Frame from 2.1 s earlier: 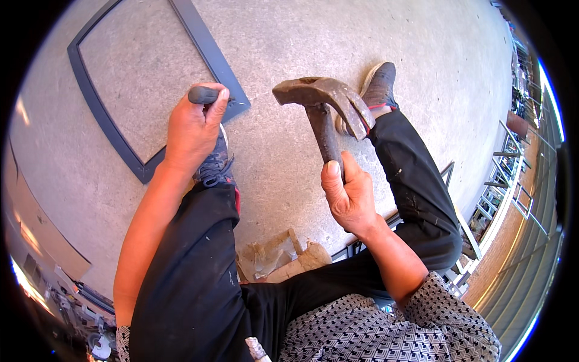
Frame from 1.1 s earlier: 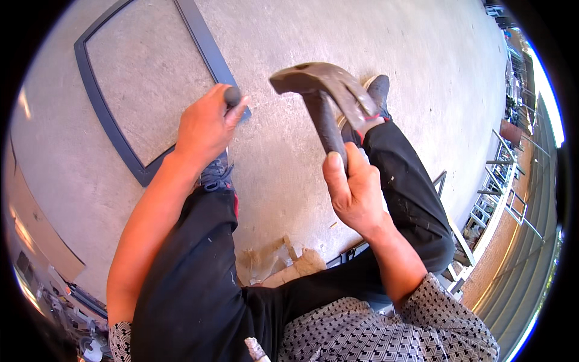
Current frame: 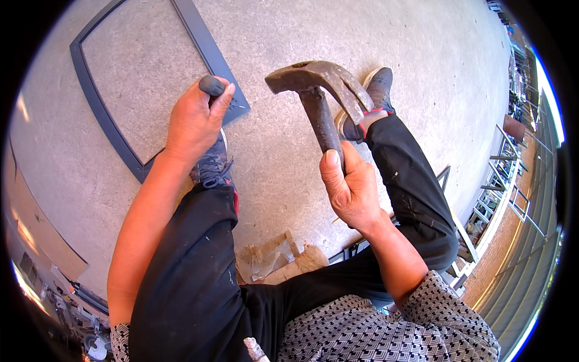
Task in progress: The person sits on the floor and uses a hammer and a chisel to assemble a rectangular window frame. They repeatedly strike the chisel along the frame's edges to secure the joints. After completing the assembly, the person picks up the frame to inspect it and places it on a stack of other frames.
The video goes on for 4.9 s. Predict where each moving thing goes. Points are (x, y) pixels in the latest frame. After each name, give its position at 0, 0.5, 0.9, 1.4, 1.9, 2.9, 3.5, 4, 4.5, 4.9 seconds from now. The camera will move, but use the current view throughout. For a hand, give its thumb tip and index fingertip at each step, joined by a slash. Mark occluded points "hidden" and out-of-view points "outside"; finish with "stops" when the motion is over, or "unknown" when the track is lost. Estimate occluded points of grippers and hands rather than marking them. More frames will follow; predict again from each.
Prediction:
claw hammer: (320, 119) (317, 117) (315, 118) (341, 104) (322, 133) (299, 174) (299, 169) (281, 206) hidden hidden
dark metal chisel: (212, 88) (210, 87) (209, 88) (231, 92) (218, 89) hidden hidden hidden hidden hidden
left hand: (233, 89)/(225, 91) (232, 89)/(225, 90) (231, 89)/(224, 90) (244, 96)/(236, 92) (233, 91)/(227, 88) (161, 214)/(160, 218) (212, 248)/(207, 246) (229, 248)/(223, 243) stops
right hand: (322, 155)/(331, 168) (319, 155)/(330, 168) (316, 156)/(329, 168) (330, 154)/(332, 165) (323, 162)/(329, 175) (291, 192)/(299, 191) (293, 188)/(298, 187) (288, 221)/(296, 218) (276, 232)/(271, 223) (267, 240)/(260, 229)

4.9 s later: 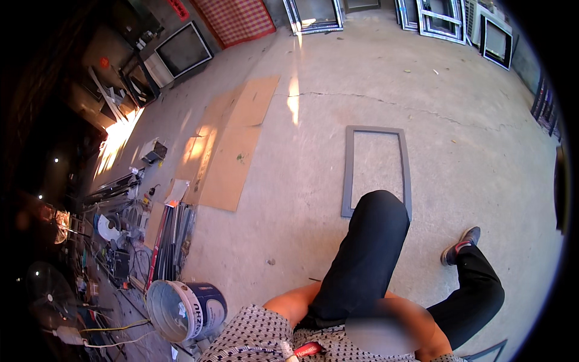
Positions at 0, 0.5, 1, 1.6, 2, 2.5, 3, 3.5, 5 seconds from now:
grey rectangular window frame: (377, 170) (377, 170) (377, 170) (377, 170) (377, 170) (377, 170) (377, 170) (385, 177) (404, 150)
left hand: (337, 295)/(335, 290) (337, 297)/(336, 291) (299, 304)/(293, 298) (296, 307)/(290, 303) (290, 302)/(285, 300) (317, 277)/(315, 274) (344, 261)/(341, 252) (363, 228)/(364, 215) (401, 175)/(390, 172)
right hand: (368, 303)/(367, 297) (370, 302)/(370, 295) (383, 293)/(386, 289) (394, 297)/(395, 293) (393, 297)/(395, 290) (443, 283)/(450, 273) (496, 303)/(504, 297) (494, 324)/(500, 317) (492, 303)/(502, 295)

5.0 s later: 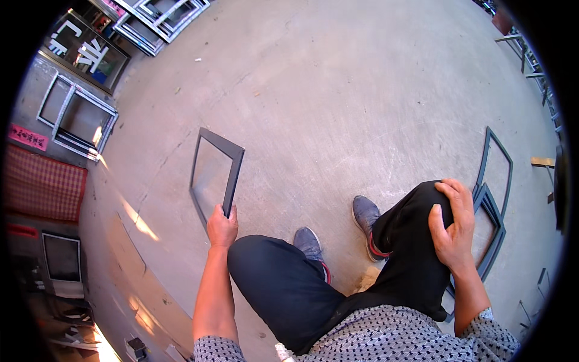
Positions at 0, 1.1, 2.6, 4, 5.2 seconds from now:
grey rectangular window frame: (215, 181) (379, 112) (390, 134) (437, 104) (492, 235)
left hand: (235, 204)/(227, 212) (334, 191)/(325, 182) (334, 199)/(325, 194) (333, 188)/(334, 168) (295, 181)/(287, 176)
right hand: (439, 210)/(442, 189) (406, 209)/(397, 170) (390, 209)/(393, 176) (433, 159)/(413, 169) (484, 270)/(482, 268)

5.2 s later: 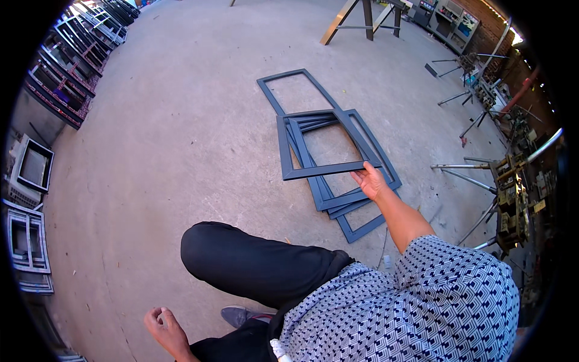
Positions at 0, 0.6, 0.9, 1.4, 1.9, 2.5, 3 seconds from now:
grey rectangular window frame: (326, 145) (347, 154) (333, 156) stops
cigarette: (280, 351) (280, 351) (280, 351) (280, 351) outside outside (93, 332)
left hand: (162, 310)/(159, 311) (179, 313)/(175, 314) (182, 317)/(179, 318) (206, 317)/(202, 310) outside outside (110, 331)/(96, 329)
right hand: (364, 161)/(359, 163) (379, 186)/(376, 188) (337, 202)/(338, 202) (200, 220)/(198, 228) (183, 261)/(187, 262) (175, 261)/(179, 263) (176, 256)/(179, 259)

